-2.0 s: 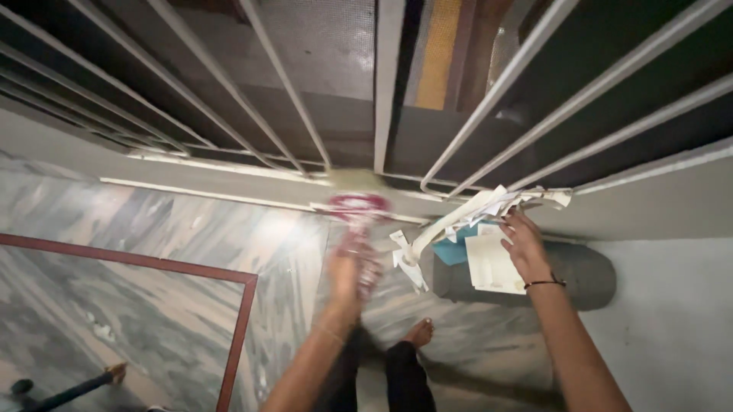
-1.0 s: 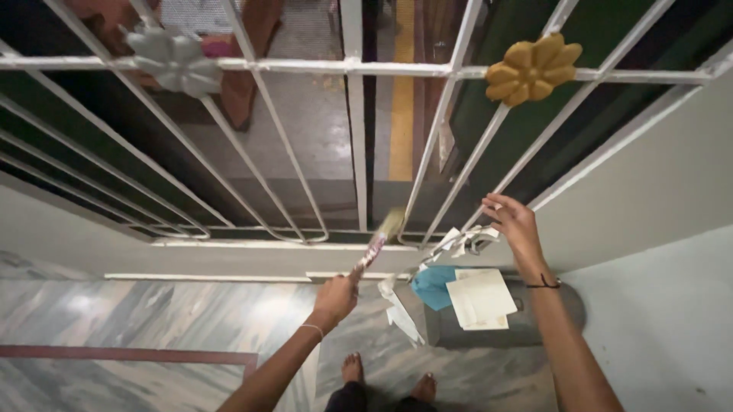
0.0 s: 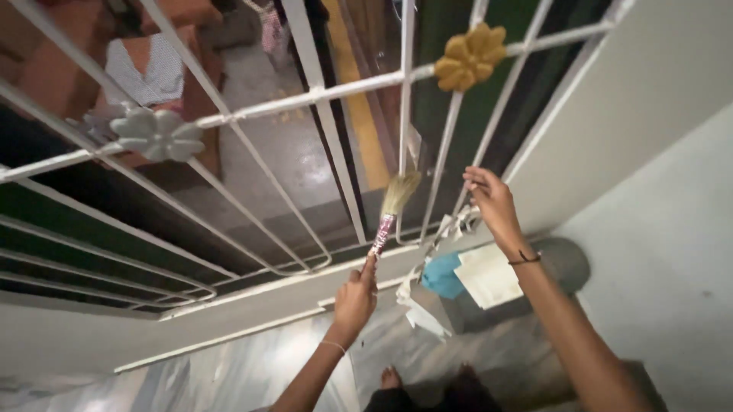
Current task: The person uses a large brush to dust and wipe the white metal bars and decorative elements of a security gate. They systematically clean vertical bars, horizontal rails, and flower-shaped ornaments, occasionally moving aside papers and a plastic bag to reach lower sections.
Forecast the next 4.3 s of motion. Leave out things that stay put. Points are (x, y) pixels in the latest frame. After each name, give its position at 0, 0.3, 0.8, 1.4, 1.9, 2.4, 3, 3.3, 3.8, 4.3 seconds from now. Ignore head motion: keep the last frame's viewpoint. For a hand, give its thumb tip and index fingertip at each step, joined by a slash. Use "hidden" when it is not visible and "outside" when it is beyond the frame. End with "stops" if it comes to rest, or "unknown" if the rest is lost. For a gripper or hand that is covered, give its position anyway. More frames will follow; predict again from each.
large paintbrush with red handle: (385, 227) (387, 260) (402, 194) (441, 270) (476, 188) (452, 251) (499, 181) (474, 250) (514, 181) (484, 236)
left hand: (370, 284)/(369, 252) (371, 293)/(375, 278) (400, 277)/(385, 233) (430, 297)/(431, 279) (487, 242)/(484, 218) (442, 273)/(441, 266) (492, 232)/(497, 205) (470, 287)/(470, 266) (514, 237)/(515, 215) (475, 267)/(477, 253)
right hand: (475, 187)/(469, 171) (477, 191)/(473, 177) (507, 186)/(499, 171) (561, 206)/(549, 195) (547, 161)/(535, 150) (566, 185)/(553, 171) (583, 160)/(573, 140) (595, 187)/(583, 169) (606, 171)/(595, 152) (606, 177)/(593, 158)

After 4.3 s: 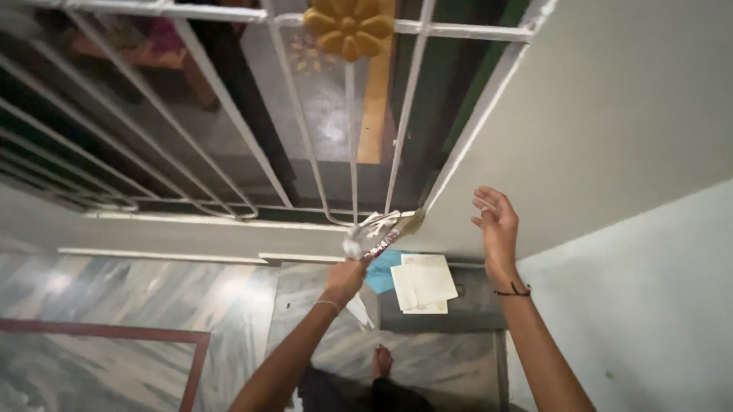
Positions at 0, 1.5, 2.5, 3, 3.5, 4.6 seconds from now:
large paintbrush with red handle: (385, 241) (96, 179) (265, 191) (218, 207) (199, 180) (232, 250)
left hand: (364, 269)/(373, 255) (138, 235)/(138, 212) (258, 245)/(254, 220) (200, 256)/(202, 231) (195, 233)/(186, 204) (201, 279)/(212, 267)
right hand: (487, 213)/(483, 191) (296, 150)/(289, 125) (334, 158)/(330, 131) (314, 162)/(303, 132) (291, 174)/(276, 130) (290, 195)/(284, 151)

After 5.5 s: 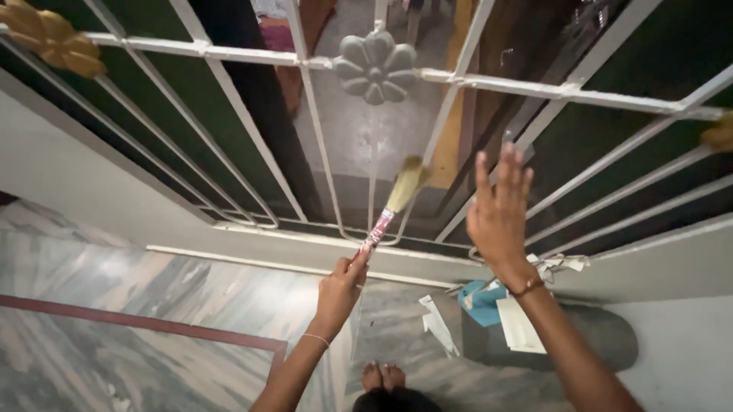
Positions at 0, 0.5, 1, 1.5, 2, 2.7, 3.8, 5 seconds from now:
large paintbrush with red handle: (381, 224) (377, 228) (386, 209) (416, 264) (511, 213) (446, 274) (475, 273) (393, 244)
left hand: (364, 267)/(368, 247) (353, 267)/(361, 246) (372, 257)/(374, 234) (412, 310)/(404, 290) (384, 212)/(386, 184) (360, 91)/(353, 57) (385, 37)/outside (349, 78)/(371, 74)
right hand: (474, 197)/(483, 152) (469, 190)/(460, 148) (487, 210)/(493, 168) (427, 307)/(426, 270) (502, 220)/(499, 208) (433, 281)/(447, 295) (474, 301)/(480, 295) (389, 280)/(391, 285)

